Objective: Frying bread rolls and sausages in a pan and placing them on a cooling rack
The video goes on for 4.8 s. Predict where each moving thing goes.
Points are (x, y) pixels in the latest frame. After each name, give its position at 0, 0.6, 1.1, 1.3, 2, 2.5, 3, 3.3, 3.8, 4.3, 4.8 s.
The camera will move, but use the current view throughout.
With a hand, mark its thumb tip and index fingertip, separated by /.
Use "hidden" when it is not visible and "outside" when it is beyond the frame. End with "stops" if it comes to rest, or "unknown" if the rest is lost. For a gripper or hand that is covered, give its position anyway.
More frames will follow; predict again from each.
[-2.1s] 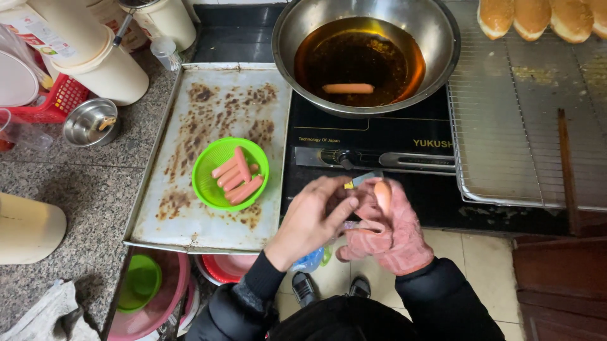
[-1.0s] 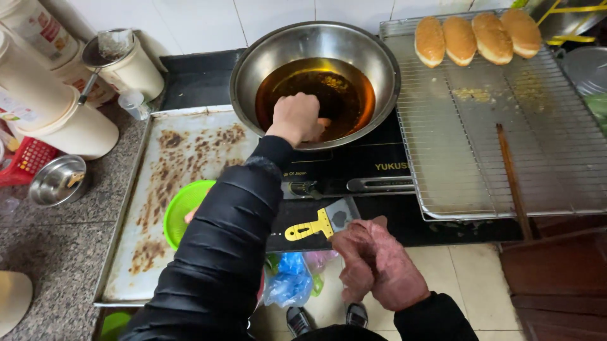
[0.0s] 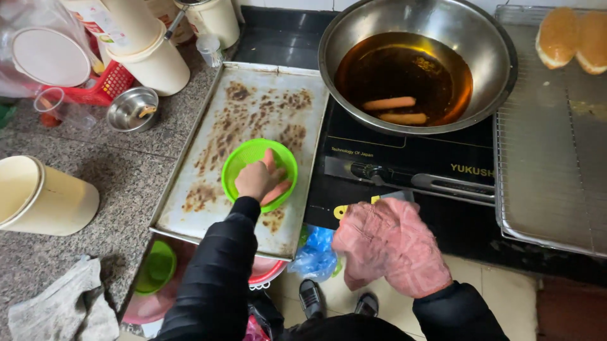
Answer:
pink cloth: (391, 244) (397, 240) (408, 247) (412, 247) (428, 248) (431, 266) (454, 265) (463, 267) (456, 265) (417, 246) (382, 242)
pink sausage: (269, 163) (368, 204) (396, 213) (409, 216) (405, 222) (402, 226) (470, 89) (437, 104) (428, 107) stops
left hand: (285, 173)/(265, 177) (360, 218)/(346, 218) (372, 225)/(367, 212) (387, 232)/(381, 213) (394, 241)/(391, 221) (427, 242)/(410, 230) (468, 87)/(471, 94) (440, 99)/(447, 98) (462, 97)/(468, 91) (322, 137)/(317, 131) (289, 184)/(285, 177)
right hand: (366, 284)/(354, 233) (353, 263)/(348, 214) (370, 259)/(364, 215) (377, 255)/(369, 215) (395, 235)/(378, 208) (411, 229)/(390, 208) (460, 214)/(436, 235) (486, 226)/(459, 247) (484, 231)/(456, 254) (413, 202)/(398, 235) (391, 198)/(379, 233)

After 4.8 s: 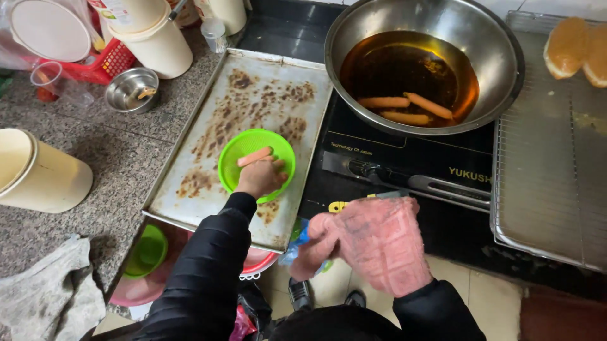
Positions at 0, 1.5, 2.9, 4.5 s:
pink cloth: (372, 242) (419, 249) (444, 267) (415, 241)
pink sausage: (271, 178) hidden (507, 191) (442, 89)
left hand: (284, 178)/(281, 171) (384, 247)/(388, 213) (493, 196)/(491, 211) (317, 54)/(313, 61)
right hand: (384, 198)/(369, 232) (426, 206)/(401, 209) (409, 251)/(415, 234) (408, 213)/(400, 233)

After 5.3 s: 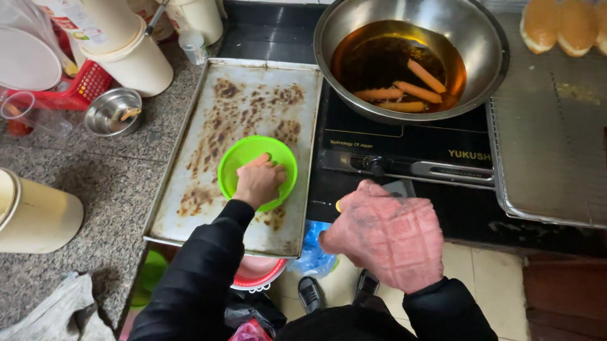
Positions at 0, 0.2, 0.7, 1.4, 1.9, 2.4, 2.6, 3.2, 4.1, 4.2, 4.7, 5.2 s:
pink cloth: (387, 237) (386, 234) (391, 242) (430, 238) (431, 237) (445, 245) (464, 238) (506, 229) (411, 239) (399, 239) (375, 226) (379, 230)
pink sausage: (269, 182) (315, 171) (406, 211) (417, 209) (425, 208) (528, 148) (528, 43) (458, 75) (429, 72) stops
pink sausage: (266, 180) (266, 180) (266, 180) (266, 180) (266, 180) (266, 180) (266, 180) (266, 180) (266, 180) (266, 180) (267, 176) (359, 204)
left hand: (281, 185)/(280, 177) (307, 197)/(297, 187) (374, 193)/(371, 197) (404, 223)/(403, 219) (414, 207)/(413, 195) (517, 158)/(513, 160) (517, 51)/(515, 51) (449, 70)/(456, 78) (294, 73)/(303, 74) (267, 139)/(271, 139) (271, 182)/(266, 177) (352, 206)/(347, 185)
right hand: (348, 242)/(352, 250) (372, 239)/(374, 245) (386, 248)/(386, 253) (417, 257)/(409, 262) (418, 219)/(402, 226) (440, 201)/(421, 210) (446, 203)/(431, 199) (487, 178)/(470, 206) (385, 200)/(386, 224) (366, 251)/(358, 214) (356, 226)/(351, 190) (353, 222)/(352, 192)

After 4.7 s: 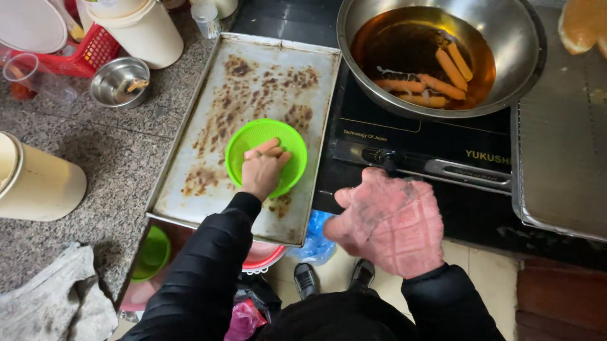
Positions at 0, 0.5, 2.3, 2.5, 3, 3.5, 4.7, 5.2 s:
pink cloth: (391, 224) (396, 228) (444, 249) (459, 239) (447, 242) (447, 244) (403, 226) (408, 229)
pink sausage: (279, 162) (378, 200) (437, 216) (467, 152) (374, 60) (357, 74) (390, 79) (390, 79)
pink sausage: (269, 153) (269, 153) (269, 153) (269, 153) (269, 153) hidden (264, 159) (402, 224)
left hand: (281, 168)/(277, 162) (369, 201)/(364, 179) (437, 215)/(429, 210) (447, 151)/(449, 153) (369, 62)/(358, 62) (360, 83)/(344, 55) (279, 159)/(266, 164) (382, 200)/(372, 167)
right hand: (371, 221)/(370, 185) (369, 218)/(370, 187) (420, 192)/(415, 206) (473, 202)/(419, 186) (446, 201)/(435, 215) (446, 200)/(422, 204) (386, 184)/(384, 201) (390, 173)/(379, 192)

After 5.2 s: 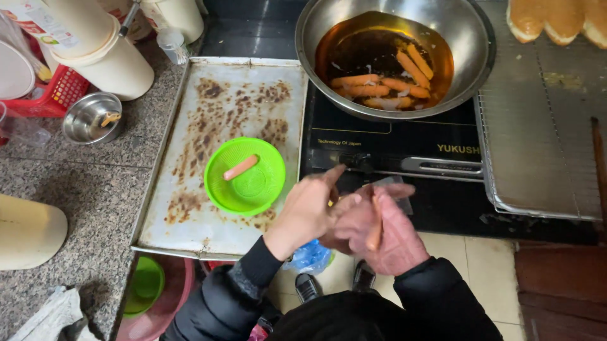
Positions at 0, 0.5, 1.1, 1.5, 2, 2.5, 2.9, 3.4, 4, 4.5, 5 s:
pink cloth: (383, 229) (402, 223) (412, 238) (421, 230) (425, 241) (429, 230) (447, 235) (443, 231) (393, 225) (386, 223) (393, 228)
pink sausage: (375, 225) (400, 216) (427, 205) (425, 197) (408, 227) (360, 40) (327, 66) (350, 67) stops
pink sausage: (241, 168) (241, 168) (241, 168) (241, 168) (241, 168) (241, 168) (241, 168) (241, 168) (241, 168) (241, 167) (378, 210)
left hand: (358, 203)/(346, 171) (382, 211)/(377, 190) (388, 225)/(388, 214) (380, 216)/(375, 219) (387, 225)/(393, 225) (353, 50)/(344, 50) (325, 73)/(315, 46) (334, 70)/(301, 43) (244, 154)/(231, 147) (247, 171)/(241, 174) (368, 191)/(361, 158)
right hand: (359, 176)/(351, 196) (390, 195)/(380, 198) (411, 181)/(400, 196) (421, 186)/(402, 199) (426, 199)/(395, 209) (412, 191)/(426, 216) (424, 197)/(445, 219) (410, 198)/(436, 216) (377, 202)/(368, 194) (375, 196)/(365, 200) (379, 186)/(368, 203)

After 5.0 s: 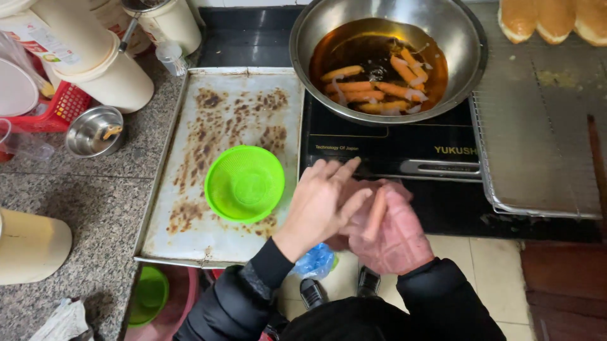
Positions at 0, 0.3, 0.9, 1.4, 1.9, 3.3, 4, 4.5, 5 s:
pink cloth: (391, 231) (400, 235) (421, 231) (437, 226) (430, 232) (454, 231) (375, 242) (349, 272) (351, 306)
green plastic colander: (245, 184) (245, 184) (245, 184) (245, 184) (245, 184) (245, 184) (245, 184) (253, 179) (195, 276)
pink sausage: (376, 213) (402, 203) (411, 196) (411, 202) (410, 210) (317, 67) (336, 59) stops
left hand: (365, 195)/(357, 162) (372, 209)/(372, 184) (387, 219)/(390, 200) (393, 226)/(394, 227) (410, 198)/(408, 185) (317, 75)/(304, 53) (210, 120)/(186, 107) (230, 203)/(230, 199) (181, 321)/(179, 309)
right hand: (375, 189)/(365, 207) (396, 185)/(386, 209) (409, 179)/(400, 202) (415, 192)/(401, 204) (403, 206)/(388, 197) (440, 187)/(407, 205) (353, 198)/(350, 230) (328, 229)/(308, 253) (300, 302)/(326, 297)

